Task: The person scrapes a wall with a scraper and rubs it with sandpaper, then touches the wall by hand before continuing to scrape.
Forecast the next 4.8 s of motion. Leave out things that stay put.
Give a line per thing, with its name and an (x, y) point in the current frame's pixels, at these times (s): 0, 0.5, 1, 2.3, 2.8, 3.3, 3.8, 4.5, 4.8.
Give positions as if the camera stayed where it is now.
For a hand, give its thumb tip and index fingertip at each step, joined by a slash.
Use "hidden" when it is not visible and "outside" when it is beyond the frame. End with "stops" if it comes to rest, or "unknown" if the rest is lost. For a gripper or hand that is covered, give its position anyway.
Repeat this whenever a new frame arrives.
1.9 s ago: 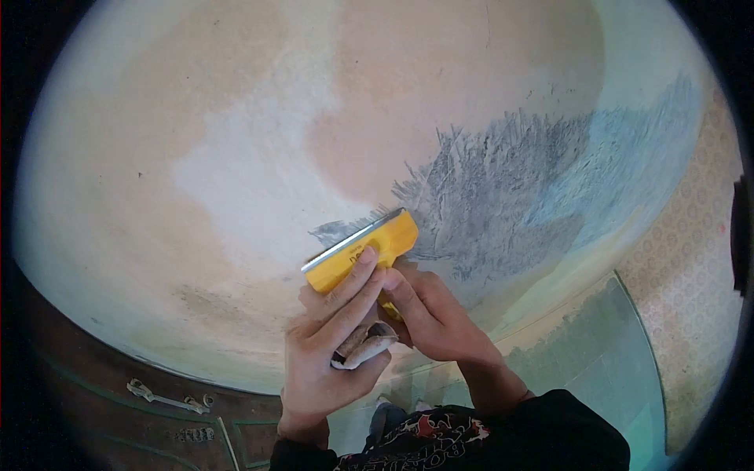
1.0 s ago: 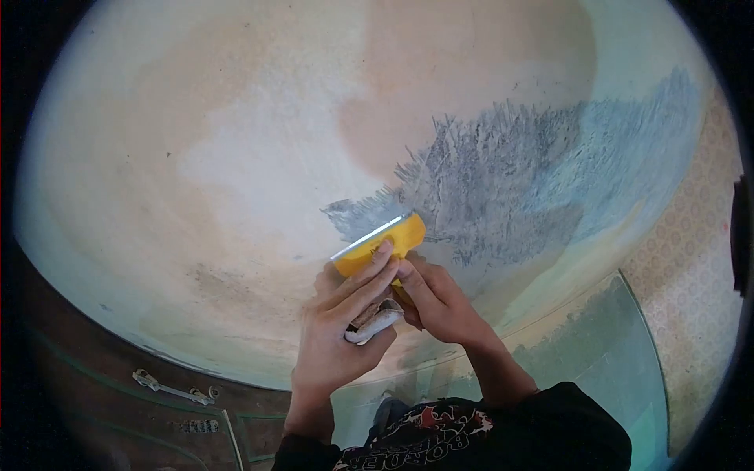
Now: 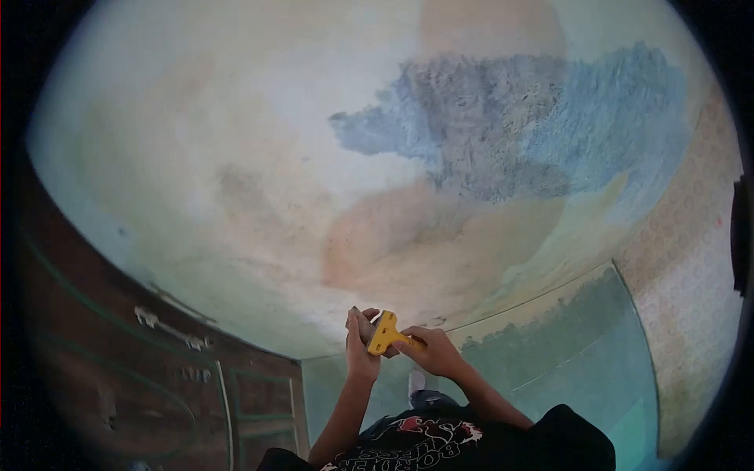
yellow scraper: (389, 336) (421, 417) (505, 400) (614, 292) (629, 250) (650, 212) (656, 212) (647, 242) (655, 230)
folded sandpaper: (365, 329) (398, 412) (465, 420) (575, 294) (602, 224) (633, 197) (647, 197) (618, 267) (635, 260)
left hand: (346, 318)/(366, 312) (380, 401)/(400, 397) (446, 402)/(459, 401) (579, 285)/(571, 276) (610, 219)/(602, 214) (638, 202)/(634, 194) (652, 201)/(646, 195) (624, 263)/(618, 263) (640, 255)/(634, 255)
right hand: (397, 347)/(400, 340) (430, 422)/(433, 414) (512, 411)/(514, 401) (617, 301)/(615, 299) (628, 256)/(627, 254) (649, 217)/(647, 217) (655, 218)/(653, 219) (651, 246)/(646, 247) (660, 236)/(655, 234)

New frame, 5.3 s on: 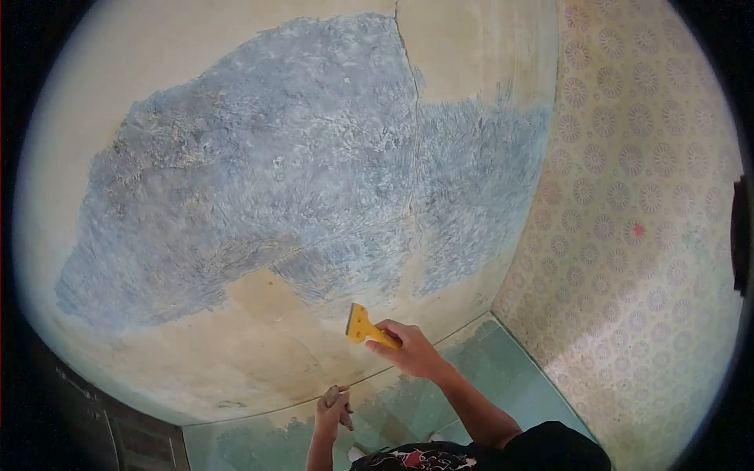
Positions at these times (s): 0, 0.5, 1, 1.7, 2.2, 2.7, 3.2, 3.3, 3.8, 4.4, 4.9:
yellow scraper: (366, 329) (430, 328) (437, 361) (343, 375) (325, 365) (415, 370) (535, 357) (543, 352) (553, 295) (526, 197) (530, 131)
folded sandpaper: (335, 399) (384, 379) (384, 381) (345, 407) (315, 402) (385, 404) (503, 380) (511, 373) (529, 312) (507, 235) (516, 123)
left hand: (345, 394)/(348, 390) (397, 371)/(394, 368) (402, 380)/(398, 379) (362, 405)/(360, 401) (328, 403)/(331, 397) (407, 409)/(403, 399) (519, 387)/(513, 372) (525, 380)/(522, 366) (541, 319)/(537, 310) (518, 236)/(511, 227) (509, 124)/(514, 100)
right hand: (369, 346)/(374, 336) (433, 342)/(434, 338) (441, 374)/(442, 378) (348, 386)/(348, 386) (322, 375)/(320, 373) (412, 371)/(404, 372) (541, 355)/(527, 356) (548, 351)/(535, 350) (556, 294)/(544, 301) (527, 194)/(521, 204) (532, 128)/(525, 135)

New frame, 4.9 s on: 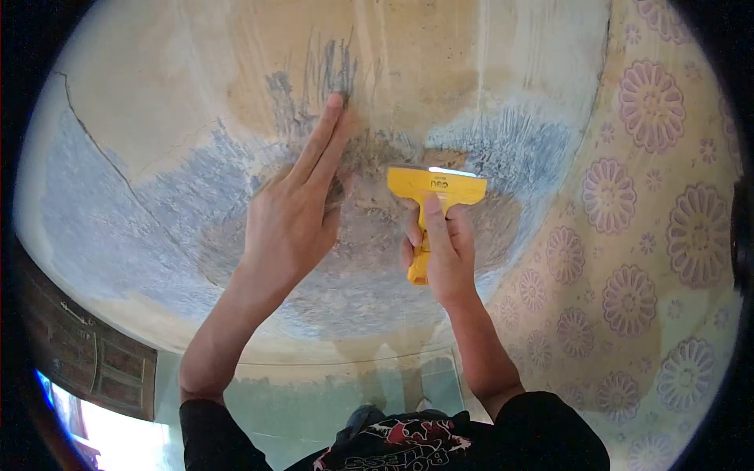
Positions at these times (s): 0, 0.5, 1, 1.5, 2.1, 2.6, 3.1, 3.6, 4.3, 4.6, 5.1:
yellow scraper: (430, 203) (437, 163) (438, 166) (434, 167) (434, 166) (434, 165) (435, 166) (427, 162) (468, 319) (465, 329) (469, 358)
folded sandpaper: (335, 194) (336, 195) (338, 195) (338, 195) (336, 196) (337, 198) (337, 197) (334, 198) (242, 165) (358, 174) (279, 359)
left hand: (325, 191)/(344, 114) (332, 190)/(357, 123) (329, 195)/(360, 125) (330, 196)/(360, 126) (331, 198)/(357, 127) (334, 201)/(357, 129) (332, 198)/(358, 128) (332, 197)/(355, 127) (252, 150)/(241, 101) (416, 175)/(449, 137) (426, 330)/(446, 311)
right hand: (435, 198)/(413, 211) (438, 160)/(426, 177) (439, 163)/(424, 179) (440, 161)/(417, 176) unknown

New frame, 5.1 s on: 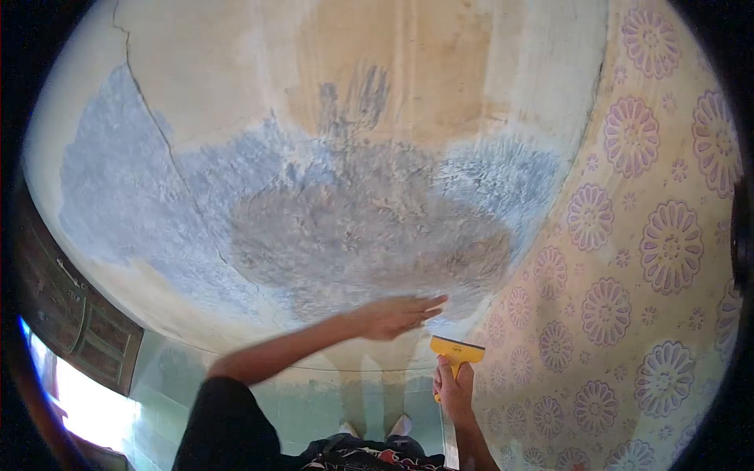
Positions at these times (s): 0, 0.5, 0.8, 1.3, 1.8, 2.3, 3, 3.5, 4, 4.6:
yellow scraper: (455, 358) (305, 382) (180, 400) (158, 403) (116, 377) (97, 373) (80, 352) (87, 331) (95, 332) (94, 333)
folded sandpaper: (277, 335) (239, 407) (181, 427) (161, 424) (118, 394) (99, 388) (83, 373) (87, 352) (92, 343) (92, 344)
left hand: (418, 326)/(437, 311) (245, 408)/(250, 402) (183, 422)/(189, 417) (164, 423)/(166, 416) (119, 389)/(123, 387) (100, 382)/(102, 379) (83, 363)/(84, 361) (88, 344)/(90, 340) (94, 344)/(96, 345) (94, 345)/(96, 346)
right hand: (440, 359)/(440, 366) (296, 390)/(309, 387) (177, 407)/(187, 402) (155, 410)/(160, 407) (114, 382)/(118, 383) (98, 374)/(100, 369) (50, 184)/(43, 172) (52, 160)/(46, 144) stops

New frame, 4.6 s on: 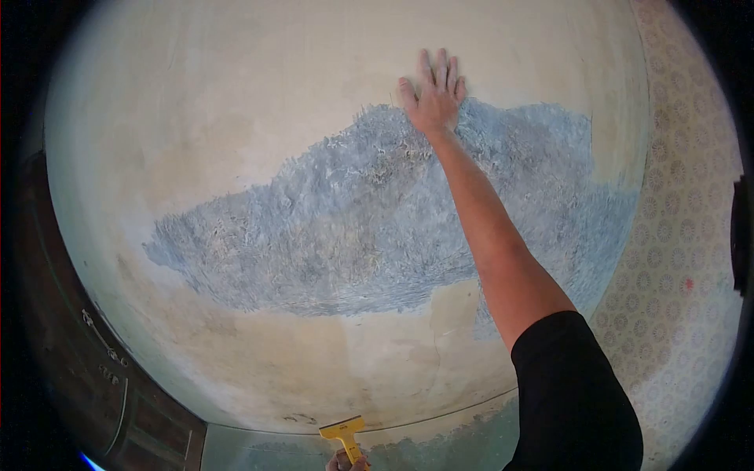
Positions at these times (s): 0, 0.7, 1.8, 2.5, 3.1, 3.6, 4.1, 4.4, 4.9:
yellow scraper: (346, 437) (388, 425) (477, 407) (491, 367) (514, 346) (502, 364) (492, 382) (473, 397) (398, 429)
folded sandpaper: (343, 460) (383, 449) (476, 435) (492, 392) (511, 367) (501, 388) (491, 409) (473, 424) (403, 460)
left hand: (363, 457)/(361, 458) (402, 447)/(396, 445) (495, 428)/(484, 423) (507, 385)/(497, 383) (527, 365)/(518, 364) (516, 381)/(507, 379) (506, 399)/(498, 398) (490, 417)/(481, 414) (418, 449)/(412, 445)
right hand: (403, 80)/(429, 52) (405, 80)/(429, 51) (511, 127)/(518, 100) (511, 111)/(524, 81) (507, 122)/(522, 84) (507, 123)/(521, 84) (503, 128)/(516, 85) (470, 130)/(479, 88) (333, 190)/(319, 153)

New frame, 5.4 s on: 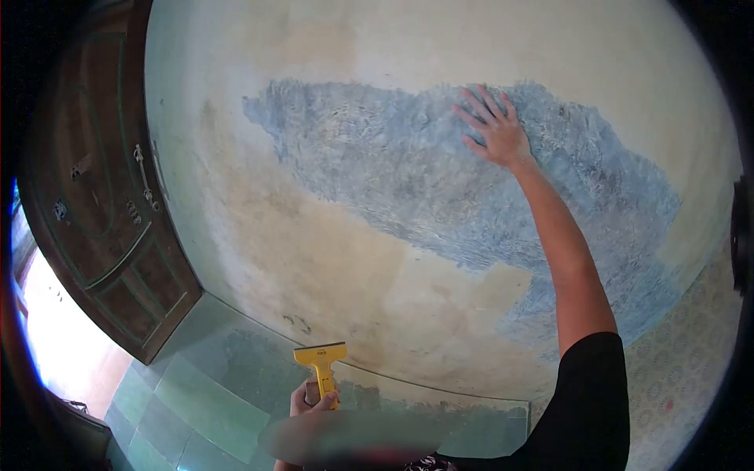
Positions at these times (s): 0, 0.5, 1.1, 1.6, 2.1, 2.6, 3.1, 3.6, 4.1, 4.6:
yellow scraper: (323, 365) (265, 365) (272, 266) (273, 237) (259, 235) (258, 233) (241, 227) (243, 226) (249, 231) hidden
folded sandpaper: (312, 393) (257, 393) (257, 289) (245, 268) (228, 242) (230, 241) (215, 241) stops
left hand: (334, 394)/(329, 385) (277, 393)/(272, 384) (275, 289)/(273, 286) (256, 265)/(262, 264) (239, 236)/(245, 235) (240, 236)/(247, 234) (224, 236)/(229, 235) stops
right hand: (464, 136)/(455, 105) (410, 171)/(406, 143) (282, 275)/(279, 270) (270, 242)/(268, 247) (255, 240)/(254, 247) (252, 238)/(252, 244) (236, 232)/(236, 237) (238, 231)/(237, 236) (243, 235)/(244, 241) unknown

